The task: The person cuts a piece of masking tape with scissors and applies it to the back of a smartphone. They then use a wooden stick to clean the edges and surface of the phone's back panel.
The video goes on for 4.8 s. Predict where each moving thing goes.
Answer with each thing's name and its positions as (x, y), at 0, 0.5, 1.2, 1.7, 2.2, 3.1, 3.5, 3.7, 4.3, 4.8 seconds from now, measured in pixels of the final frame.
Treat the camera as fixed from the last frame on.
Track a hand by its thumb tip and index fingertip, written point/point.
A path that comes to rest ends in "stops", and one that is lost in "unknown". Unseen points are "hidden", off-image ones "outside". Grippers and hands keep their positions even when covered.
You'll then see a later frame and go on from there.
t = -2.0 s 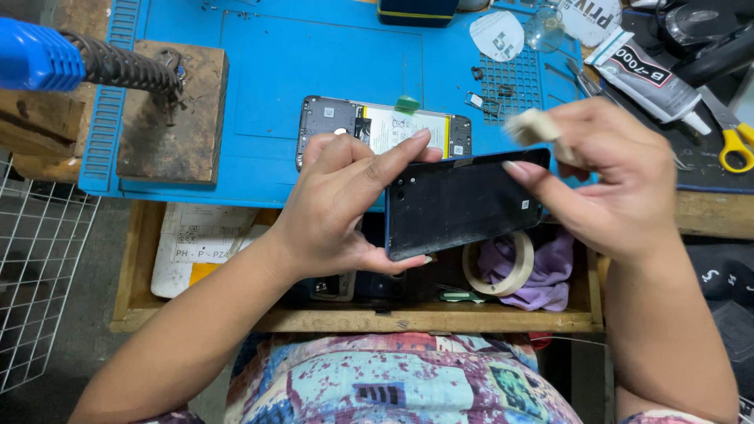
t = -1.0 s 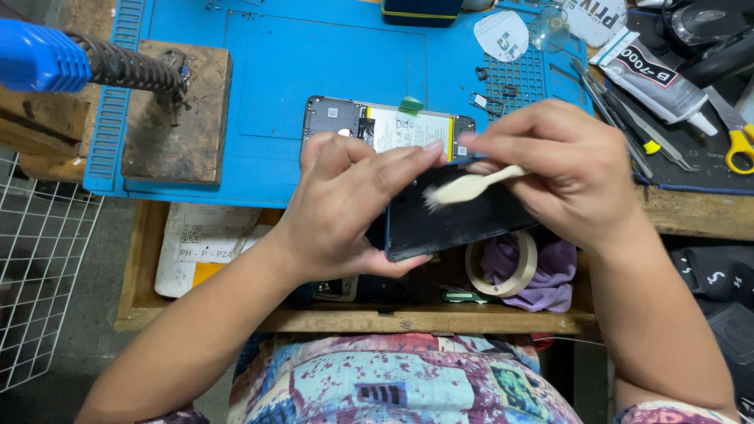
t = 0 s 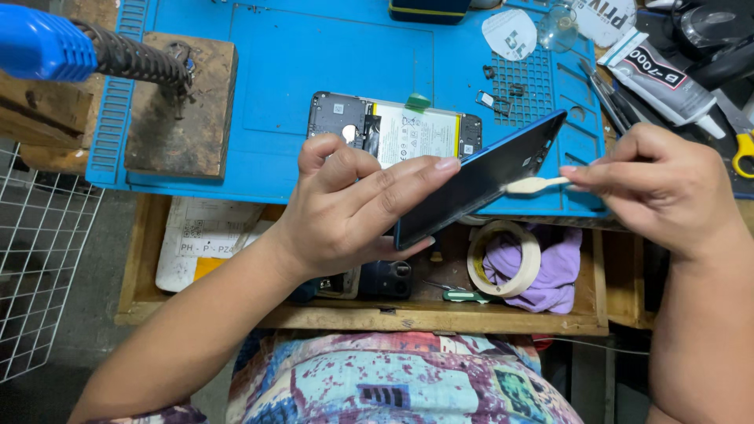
blue phone back cover: (478, 179) (471, 182) (469, 195) (498, 166) (498, 162) (490, 169) (487, 173) (484, 169) (463, 150) (474, 159)
wooden toothbrush: (561, 181) (618, 160) (557, 216) (529, 198) (525, 189) (576, 194) (529, 190) (558, 171) (527, 178) (539, 182)
left hand: (426, 223)/(443, 163) (430, 230)/(434, 152) (483, 259)/(424, 78) (524, 233)/(485, 44) (523, 232)/(481, 41) (519, 243)/(477, 50) (515, 242)/(469, 49) (508, 236)/(459, 43) (478, 211)/(444, 34) (486, 227)/(460, 37)
right hand: (591, 186)/(570, 168) (631, 178)/(625, 162) (588, 270)/(575, 220) (544, 249)/(531, 204) (550, 246)/(531, 197) (589, 265)/(569, 214) (557, 252)/(532, 198) (584, 232)/(565, 180) (547, 233)/(526, 181) (571, 243)/(548, 193)

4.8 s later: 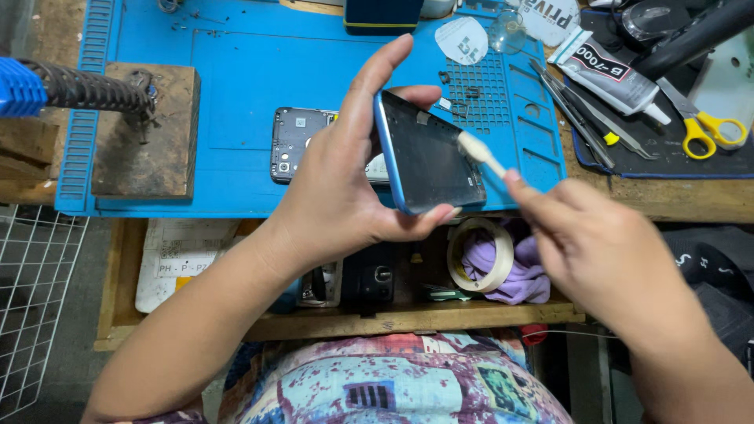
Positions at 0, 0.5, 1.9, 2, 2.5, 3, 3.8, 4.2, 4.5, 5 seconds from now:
blue phone back cover: (428, 154) (436, 174) (462, 229) (454, 222) (444, 214) (467, 233) (433, 232) (452, 231) (458, 275) (446, 259)
wooden toothbrush: (502, 173) (527, 211) (575, 219) (606, 196) (509, 191) (526, 216) (557, 167) (582, 174) (537, 244) (479, 289)
left hand: (448, 219)/(400, 40) (463, 240)/(414, 64) (473, 284)/(492, 199) (466, 287)/(458, 168) (486, 276)/(419, 113) (497, 284)/(463, 142) (454, 314)/(389, 229) (430, 315)/(405, 203) (421, 287)/(453, 257) (417, 279)/(438, 253)
right hand: (537, 230)/(510, 183) (571, 262)/(537, 215) (623, 269)/(586, 223) (628, 246)/(622, 199) (521, 234)/(520, 197) (559, 269)/(541, 233) (529, 228)/(513, 184) (520, 235)/(520, 226) (492, 282)/(498, 241) (484, 291)/(489, 255)

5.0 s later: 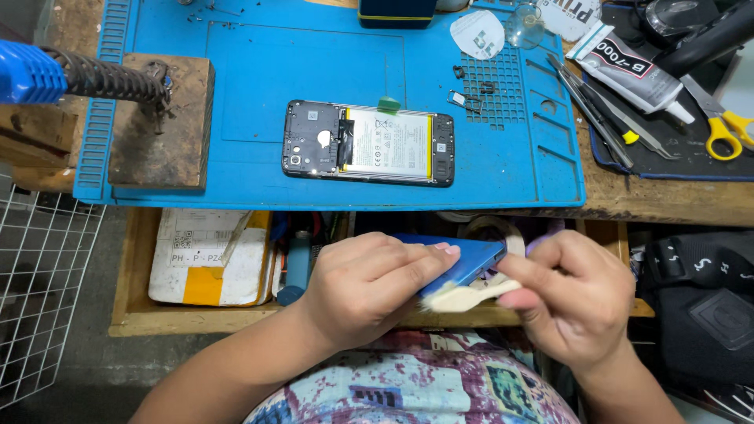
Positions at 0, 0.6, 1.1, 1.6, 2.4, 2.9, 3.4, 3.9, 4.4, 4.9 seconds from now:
blue phone back cover: (457, 259) (407, 247) (413, 247) (396, 251) (483, 244) (648, 208) (616, 126) (535, 113) (458, 124) (467, 103)
wooden toothbrush: (495, 292) (593, 209) (539, 225) (562, 153) (522, 163) stops
left hand: (427, 278)/(450, 252) (388, 260)/(404, 229) (393, 259)/(408, 231) (390, 240)/(378, 216) (387, 267)/(368, 229) (401, 417)/(446, 404) (388, 343)/(408, 334) (338, 178)/(348, 144) (387, 119)/(386, 72) (381, 108)/(379, 31)
right hand: (495, 292)/(501, 256) (599, 215)/(612, 190) (556, 238)/(551, 216) (583, 162)/(586, 138) (539, 262)/(562, 230) (693, 223)/(708, 216) (604, 161)/(631, 140) (559, 128)/(568, 85) (506, 153)/(489, 117) (473, 177)/(470, 118)

